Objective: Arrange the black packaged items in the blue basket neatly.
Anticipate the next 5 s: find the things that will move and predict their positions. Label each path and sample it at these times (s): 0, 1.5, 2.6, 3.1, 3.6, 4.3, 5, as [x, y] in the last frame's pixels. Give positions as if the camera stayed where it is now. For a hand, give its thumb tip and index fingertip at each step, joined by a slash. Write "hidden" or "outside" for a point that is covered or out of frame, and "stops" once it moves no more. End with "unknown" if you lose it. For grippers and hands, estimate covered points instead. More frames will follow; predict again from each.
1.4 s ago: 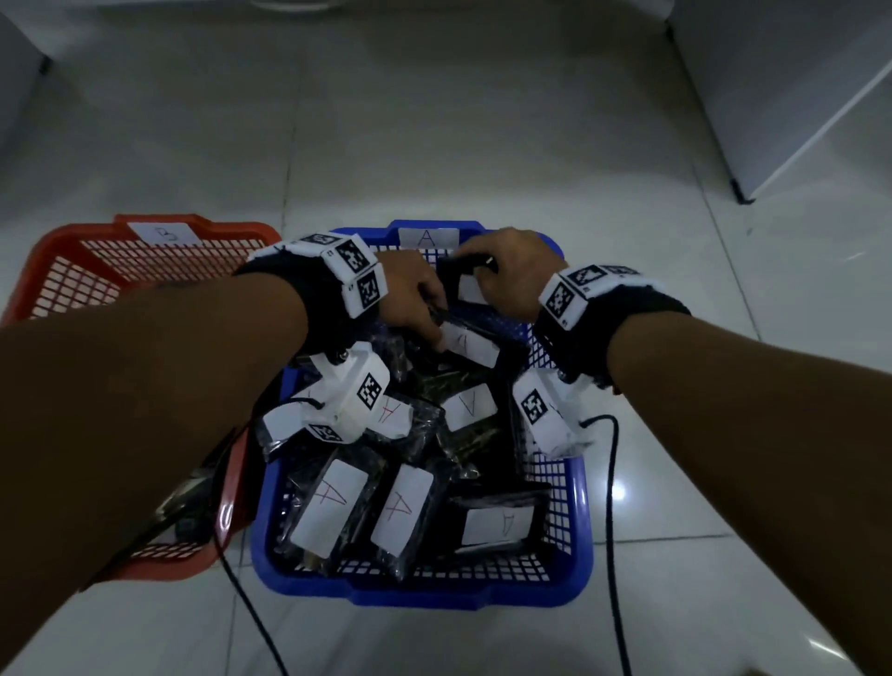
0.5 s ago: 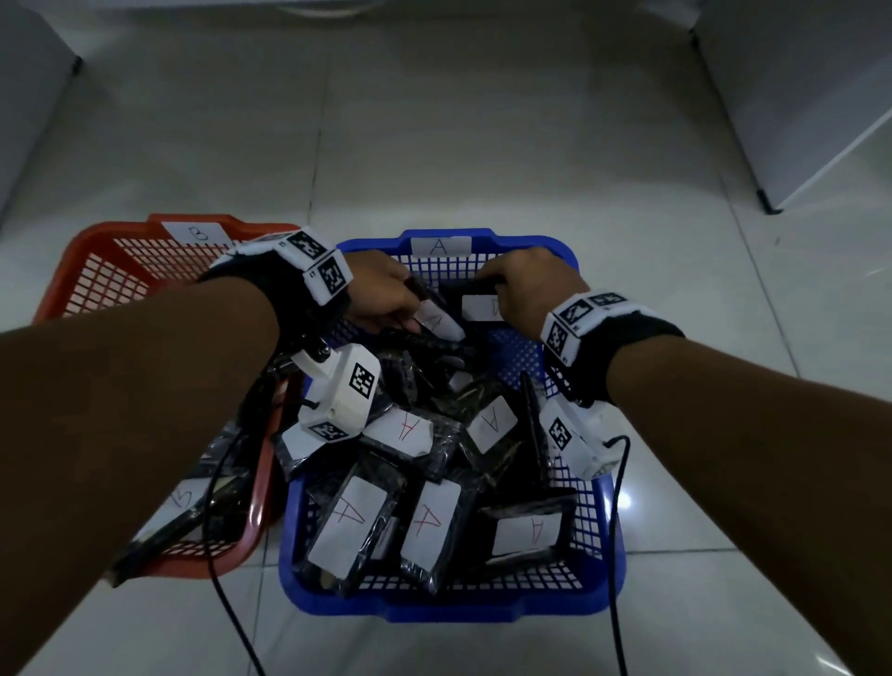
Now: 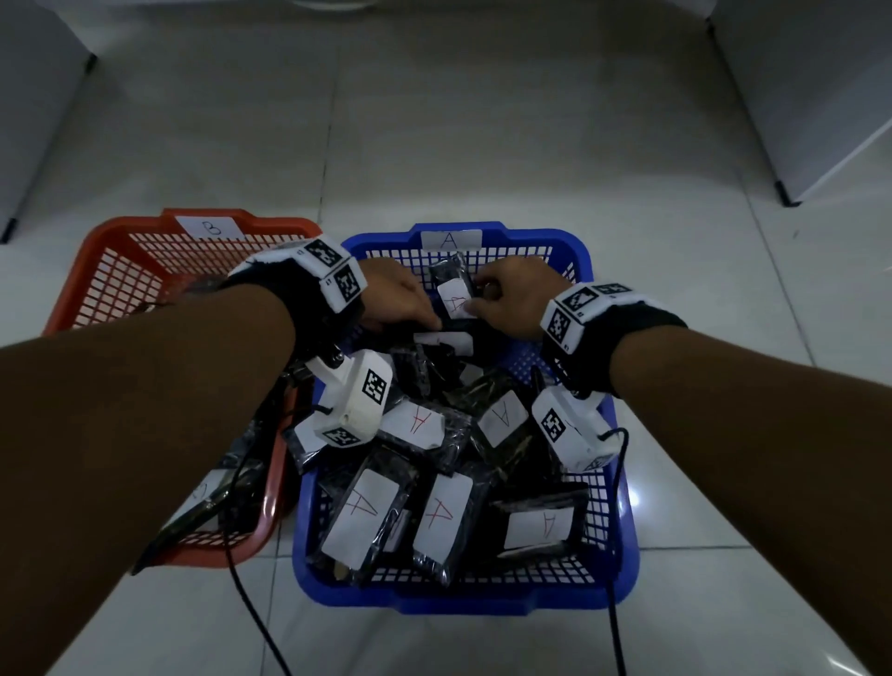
black packet with white A label: [454, 291] [488, 278] [493, 289] hidden hidden hidden hidden
black packet with white A label: [446, 344] [425, 317] hidden [443, 311] [445, 297] [430, 314] [430, 314]
black packet with white A label: [417, 425] [417, 425] [417, 425] [417, 425] [417, 425] [417, 425] [430, 381]
left hand: [441, 319]/[435, 320] [414, 332]/[416, 298] [469, 359]/[438, 357] [442, 330]/[426, 347] [447, 315]/[428, 337] [358, 400]/[345, 395] [396, 338]/[383, 319]
right hand: [465, 300]/[471, 298] [493, 283]/[485, 259] [505, 291]/[492, 266] [466, 283]/[447, 264] [511, 335]/[490, 318] [500, 327]/[490, 317] [434, 388]/[442, 355]

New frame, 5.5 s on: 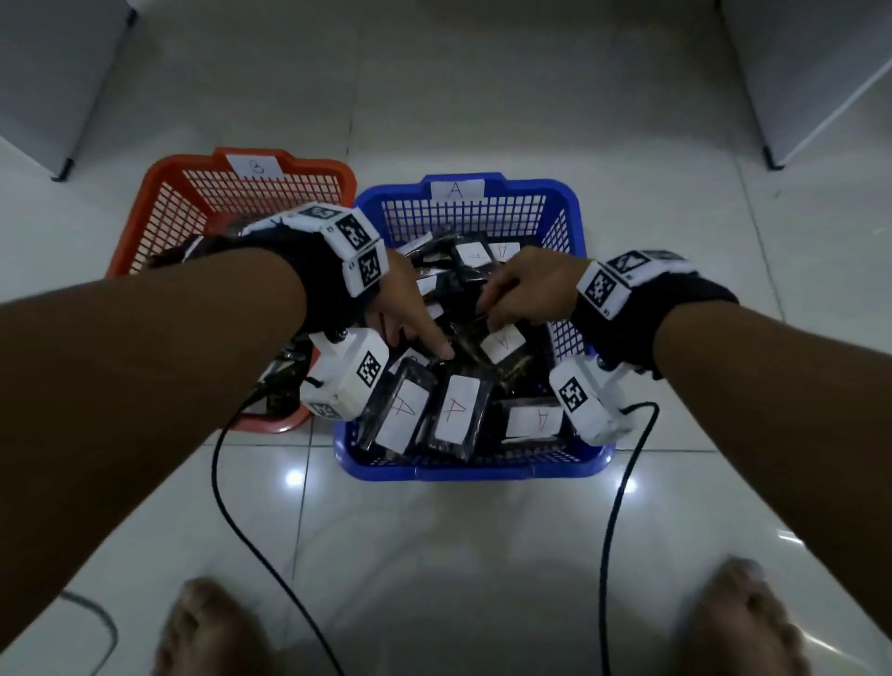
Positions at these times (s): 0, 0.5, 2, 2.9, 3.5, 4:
black packet with white A label: [401, 414] [401, 414] [411, 409] [449, 414] stops
black packet with white A label: [457, 410] [457, 405] [477, 297] hidden hidden hidden
left hand: [450, 350]/[409, 342] [447, 276]/[444, 261] [444, 415]/[421, 384] [424, 273]/[407, 257] [430, 385]/[421, 363] [432, 316]/[430, 307]
right hand: [486, 318]/[475, 313] [462, 372]/[465, 359] [481, 286]/[467, 285] [489, 317]/[478, 316] [498, 426]/[483, 408] [484, 305]/[496, 295]

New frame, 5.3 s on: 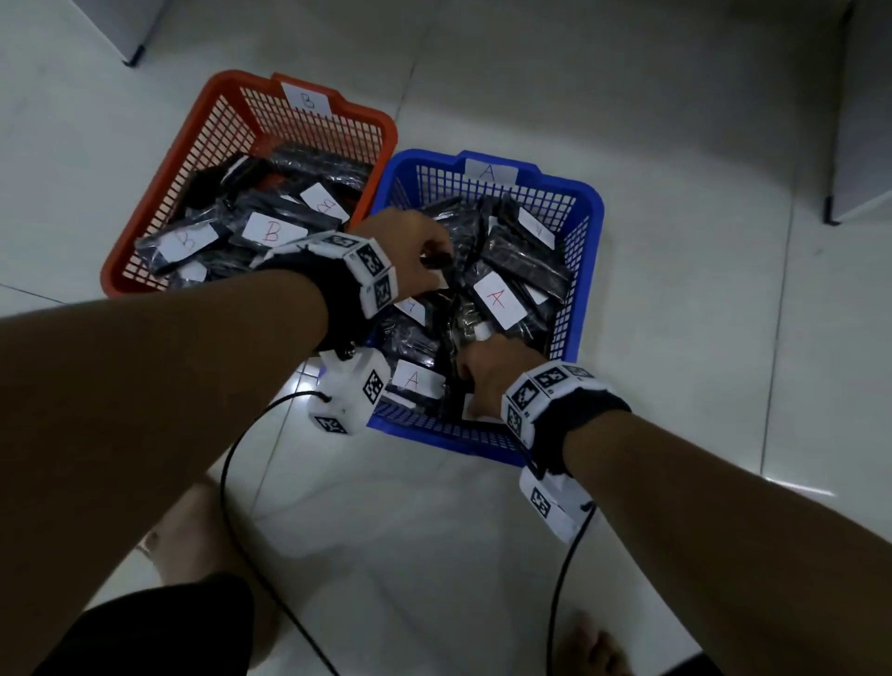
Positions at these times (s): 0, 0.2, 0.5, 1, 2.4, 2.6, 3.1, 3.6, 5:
black packet with white A label: [474, 404] [477, 413] [468, 316] hidden hidden hidden hidden hidden hidden
black packet with white A label: [417, 381] [417, 381] [422, 378] [414, 355] [407, 379] hidden hidden hidden hidden
black packet with white A label: hidden hidden hidden hidden [446, 236] [448, 225] [447, 201] stops
pale-faced packet with A label: hidden hidden hidden hidden hidden [466, 291] [487, 251] [485, 234] [528, 214]
shiny plastic-wrapped black packet: hidden hidden hidden hidden hidden [421, 358] [421, 358] [422, 314] [430, 227]
left hand: [446, 281]/[447, 259] [441, 304]/[426, 291] [417, 393]/[417, 357] [415, 330]/[417, 320] [445, 241]/[445, 218] [446, 222]/[454, 182] [407, 353]/[411, 334] [429, 287]/[423, 281] [394, 389]/[406, 363]
right hand: [473, 413]/[470, 376] [478, 406]/[467, 378] [462, 316]/[473, 312] [500, 275]/[491, 266] [406, 381]/[414, 360] [481, 285]/[486, 272] [510, 249]/[536, 230] [488, 253]/[516, 210] [466, 342]/[468, 328]

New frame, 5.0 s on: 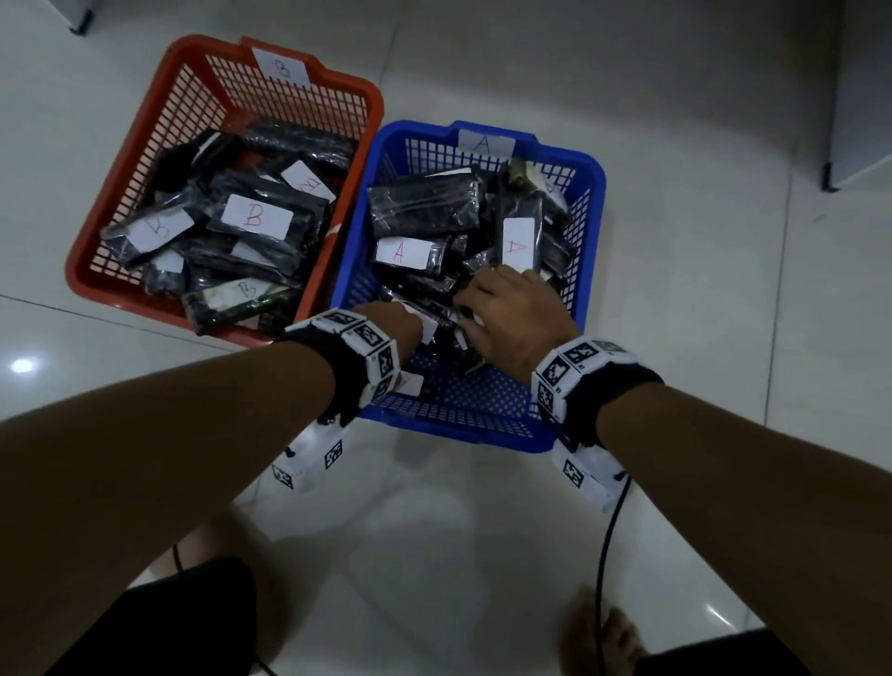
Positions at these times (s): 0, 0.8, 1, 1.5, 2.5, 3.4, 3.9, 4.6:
black packet with white A label: [408, 383] [390, 342] [405, 323] hidden hidden hidden hidden hidden
shiny plastic-wrapped black packet: [425, 205] [420, 210] [435, 190] [431, 211] [422, 207] stops
black packet with white A label: hidden hidden hidden hidden [409, 334] [438, 383] stops
black packet with white A label: hidden hidden hidden hidden [381, 295] [376, 320] [430, 242] [465, 275]
left hand: [393, 378]/[404, 350] [393, 208]/[393, 192] [414, 179]/[421, 164] [413, 242]/[390, 177] [347, 324]/[336, 325] [347, 323]/[338, 319] [344, 331]/[327, 329] [427, 376]/[430, 360]
right hand: [468, 326]/[468, 311] [391, 349]/[401, 314] [408, 329]/[416, 312] [493, 239]/[493, 219] [407, 348]/[396, 326] [378, 331]/[386, 288] [439, 230]/[448, 190] [475, 362]/[502, 339]

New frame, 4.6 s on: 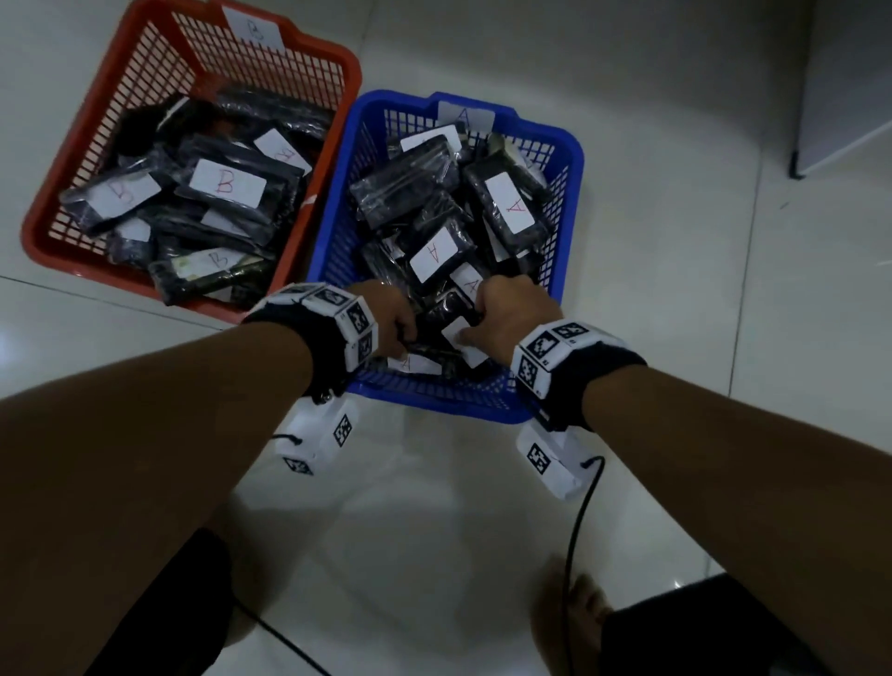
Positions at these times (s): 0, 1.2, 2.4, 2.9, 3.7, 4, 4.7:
black packet with white A label: [417, 364] [411, 351] [384, 349] stops
black packet with white A label: [464, 339] [450, 293] [467, 287] [526, 284] [478, 347] [466, 368] [467, 360]
black packet with white A label: hidden hidden hidden hidden [452, 256] [429, 271] [409, 289]
left hand: [405, 351]/[408, 336] [370, 289]/[357, 278] [413, 323]/[403, 306] [491, 312]/[486, 260] [438, 268]/[435, 244] [419, 284]/[417, 264] [475, 342]/[463, 336]
right hand: [452, 337]/[480, 315] [431, 341]/[410, 322] [473, 292]/[476, 272] [532, 285]/[531, 246] [480, 339]/[476, 326] [467, 343]/[461, 340] [546, 277]/[562, 242]

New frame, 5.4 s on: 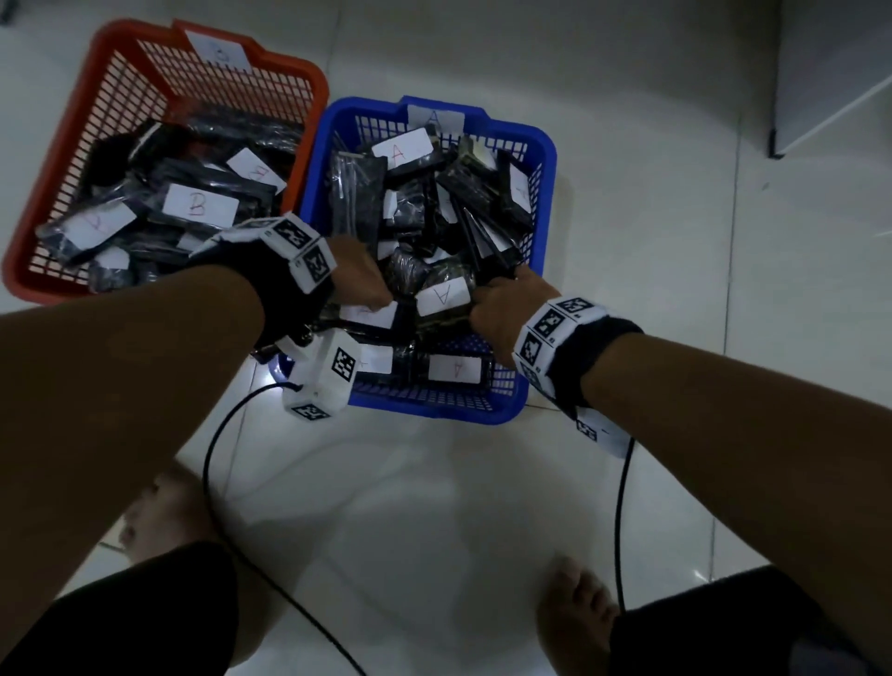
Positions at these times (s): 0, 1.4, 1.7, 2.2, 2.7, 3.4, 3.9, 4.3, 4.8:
olive-black packet with A label: [443, 295] [443, 295] [434, 309] [428, 286] [447, 283] [447, 262] [459, 252] [467, 347] [462, 358]
black packet with white A label: [454, 368] [516, 245] [510, 261] [462, 309] [490, 206] [521, 195] [566, 200] [564, 218] [523, 254]
left hand: [381, 304]/[372, 306] [457, 383]/[455, 362] [455, 302]/[464, 278] [367, 266]/[375, 242] [456, 302]/[457, 252] [439, 260]/[457, 240] [458, 245]/[456, 205] [455, 339]/[446, 303] [469, 348]/[471, 311]
right hand: [492, 338]/[481, 321] [525, 222]/[519, 198] [518, 227]/[510, 195] [465, 271]/[453, 251] [489, 168]/[505, 144] [523, 158]/[537, 134] [592, 162]/[596, 152] [582, 177]/[585, 166] [526, 212]/[529, 193]

